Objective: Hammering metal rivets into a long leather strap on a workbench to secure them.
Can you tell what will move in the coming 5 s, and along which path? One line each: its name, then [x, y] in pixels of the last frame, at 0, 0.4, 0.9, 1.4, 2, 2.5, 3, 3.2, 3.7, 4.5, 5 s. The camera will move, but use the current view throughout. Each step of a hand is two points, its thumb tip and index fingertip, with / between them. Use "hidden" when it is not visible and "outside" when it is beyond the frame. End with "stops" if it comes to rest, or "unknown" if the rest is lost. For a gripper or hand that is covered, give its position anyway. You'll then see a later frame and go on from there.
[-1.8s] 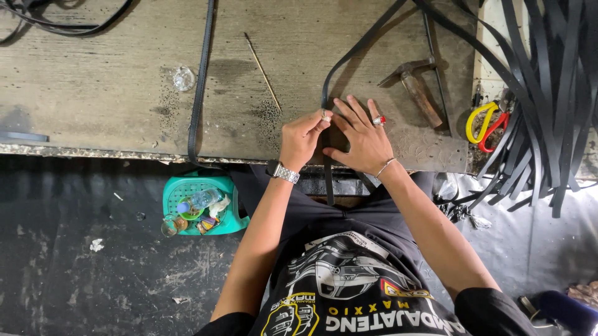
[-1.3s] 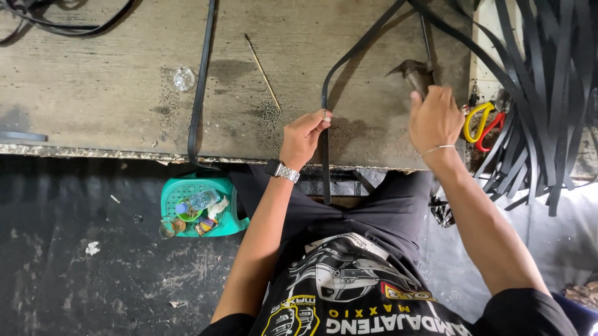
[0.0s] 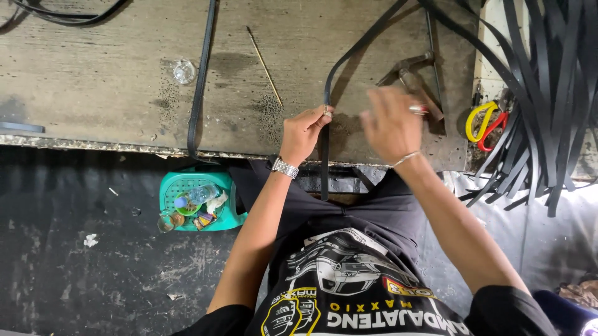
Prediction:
wooden-handled hammer: [412, 83] [412, 83] [412, 83] [412, 83] [404, 84] [376, 107] [409, 80] [410, 85] stops
thin metal punch with taped grip: [328, 113] [306, 102] [316, 107] [319, 107] [326, 113] [327, 114] [326, 113] [326, 113] [299, 102] [314, 106] [319, 110]
left hand: [331, 116]/[333, 110] [302, 100]/[306, 92] [316, 108]/[317, 99] [324, 110]/[323, 101] [329, 116]/[332, 109] [328, 118]/[331, 112] [331, 117]/[332, 109] [330, 117]/[331, 108] [297, 101]/[300, 92] [316, 108]/[318, 99] [324, 113]/[325, 105]
right hand: [365, 111]/[370, 94] [323, 139]/[325, 111] [323, 142]/[326, 114] [324, 142]/[328, 115] [388, 94]/[407, 91] [363, 122]/[377, 123] [403, 97]/[418, 79] [351, 118]/[355, 91] [322, 143]/[323, 109] [322, 148]/[326, 115] [396, 104]/[418, 85]

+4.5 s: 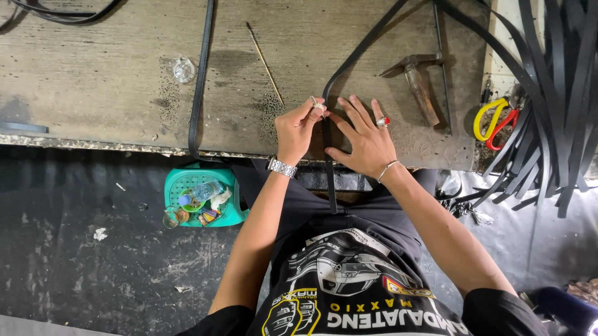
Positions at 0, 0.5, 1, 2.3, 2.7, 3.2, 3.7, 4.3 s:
wooden-handled hammer: [418, 83] [417, 83] [369, 101] [417, 82] stops
left hand: [320, 108]/[322, 99] [328, 113]/[329, 105] [330, 116]/[331, 107] [306, 107]/[315, 103] [323, 111]/[324, 106] [333, 111]/[330, 109] [334, 111]/[332, 106] [332, 100]/[329, 107]
right hand: [325, 149]/[330, 115] [403, 102]/[426, 83] [365, 123]/[376, 105] [319, 138]/[334, 106] [318, 141]/[329, 107] [314, 142]/[329, 108] [312, 146]/[328, 105] [300, 154]/[313, 119]

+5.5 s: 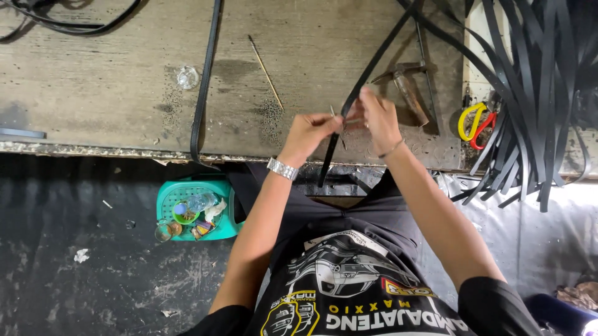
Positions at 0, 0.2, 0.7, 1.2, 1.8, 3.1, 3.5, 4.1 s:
wooden-handled hammer: [406, 87] [406, 87] [406, 87] [406, 87] [406, 87] [406, 87] [406, 87] [377, 101]
long black leather strap: [356, 91] [336, 87] [326, 89] stops
thin metal punch with taped grip: [337, 126] [337, 135] [326, 130] [314, 108] [320, 107] [324, 110] [328, 113] [330, 117]
left hand: [340, 121]/[339, 123] [341, 132]/[340, 130] [330, 127]/[329, 134] [315, 104]/[317, 99] [320, 109]/[323, 103] [329, 113]/[330, 106] [334, 120]/[331, 112] [336, 123]/[331, 113]
right hand: [362, 90]/[350, 104] [332, 90]/[327, 90] [345, 116]/[326, 102] [319, 148]/[325, 108] [320, 147]/[327, 107] [319, 143]/[329, 107] [340, 126]/[349, 99] [374, 115]/[384, 107]

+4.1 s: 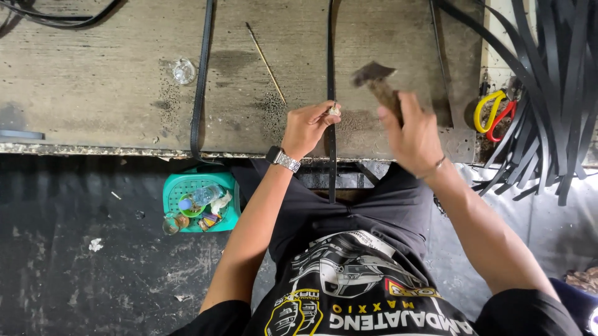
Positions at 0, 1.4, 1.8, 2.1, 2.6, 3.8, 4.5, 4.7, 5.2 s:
wooden-handled hammer: [385, 94] [415, 81] [415, 81] [415, 81] [419, 77] [415, 72] stops
thin metal punch with taped grip: [335, 110] [314, 97] [321, 98] [323, 98] [330, 106] [330, 107] [315, 96] [318, 95] [323, 97]
left hand: [341, 117]/[335, 106] [319, 98]/[316, 89] [326, 100]/[324, 91] [331, 101]/[327, 91] [339, 111]/[335, 101] [338, 112]/[335, 101] [320, 98]/[318, 88] [322, 97]/[321, 87] [330, 101]/[327, 91]
right hand: [381, 109]/[393, 99] [331, 135]/[332, 102] [329, 137]/[333, 106] [329, 137]/[333, 105] [411, 88]/[427, 82] [393, 96]/[404, 69] [324, 134]/[328, 98] [326, 135]/[328, 100] [326, 134]/[333, 96]

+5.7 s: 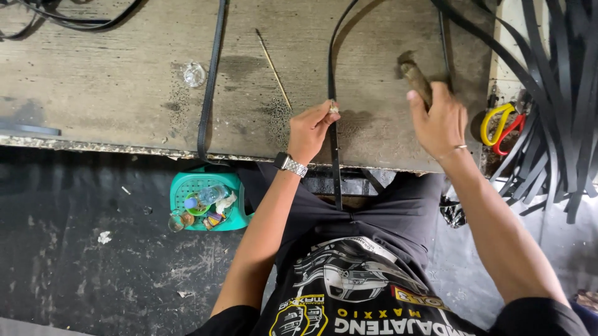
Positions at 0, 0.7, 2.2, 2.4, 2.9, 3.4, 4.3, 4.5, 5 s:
wooden-handled hammer: [420, 84] [370, 97] [400, 86] [400, 86] [400, 86] [406, 83] [397, 85] stops
thin metal punch with taped grip: [334, 109] [336, 111] [322, 104] [322, 104] [329, 108] [334, 111] [334, 111] [331, 110] [290, 107]
left hand: [340, 113]/[337, 103] [340, 117]/[338, 106] [325, 105]/[323, 95] [325, 105]/[324, 95] [331, 111]/[330, 100] [336, 112]/[335, 102] [337, 115]/[338, 106] [335, 113]/[335, 105] [285, 106]/[297, 102]
right hand: [409, 96]/[427, 89] [367, 113]/[381, 106] [330, 144]/[335, 112] [329, 144]/[334, 112] [332, 140]/[342, 112] [397, 96]/[413, 93] [388, 106]/[407, 98] [402, 103]/[415, 88] [319, 143]/[335, 103]

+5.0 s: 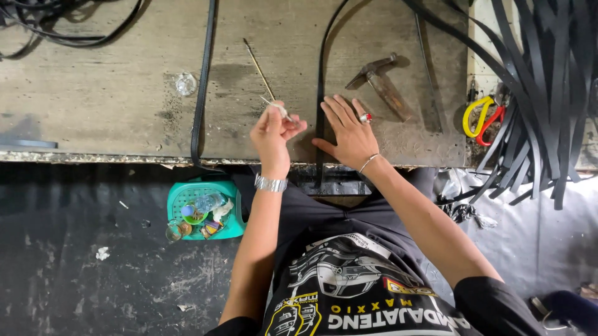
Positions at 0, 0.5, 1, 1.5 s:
long black leather strap: [320, 93] [314, 97] [299, 88] [325, 83]
thin metal punch with taped grip: [278, 109] [309, 156] [287, 137] [319, 139]
left hand: [274, 108]/[285, 104] [312, 155]/[310, 157] [286, 127]/[290, 132] [317, 136]/[326, 140]
right hand: [309, 143]/[322, 104] [327, 134]/[316, 109] [311, 157]/[307, 128] [341, 145]/[331, 136]

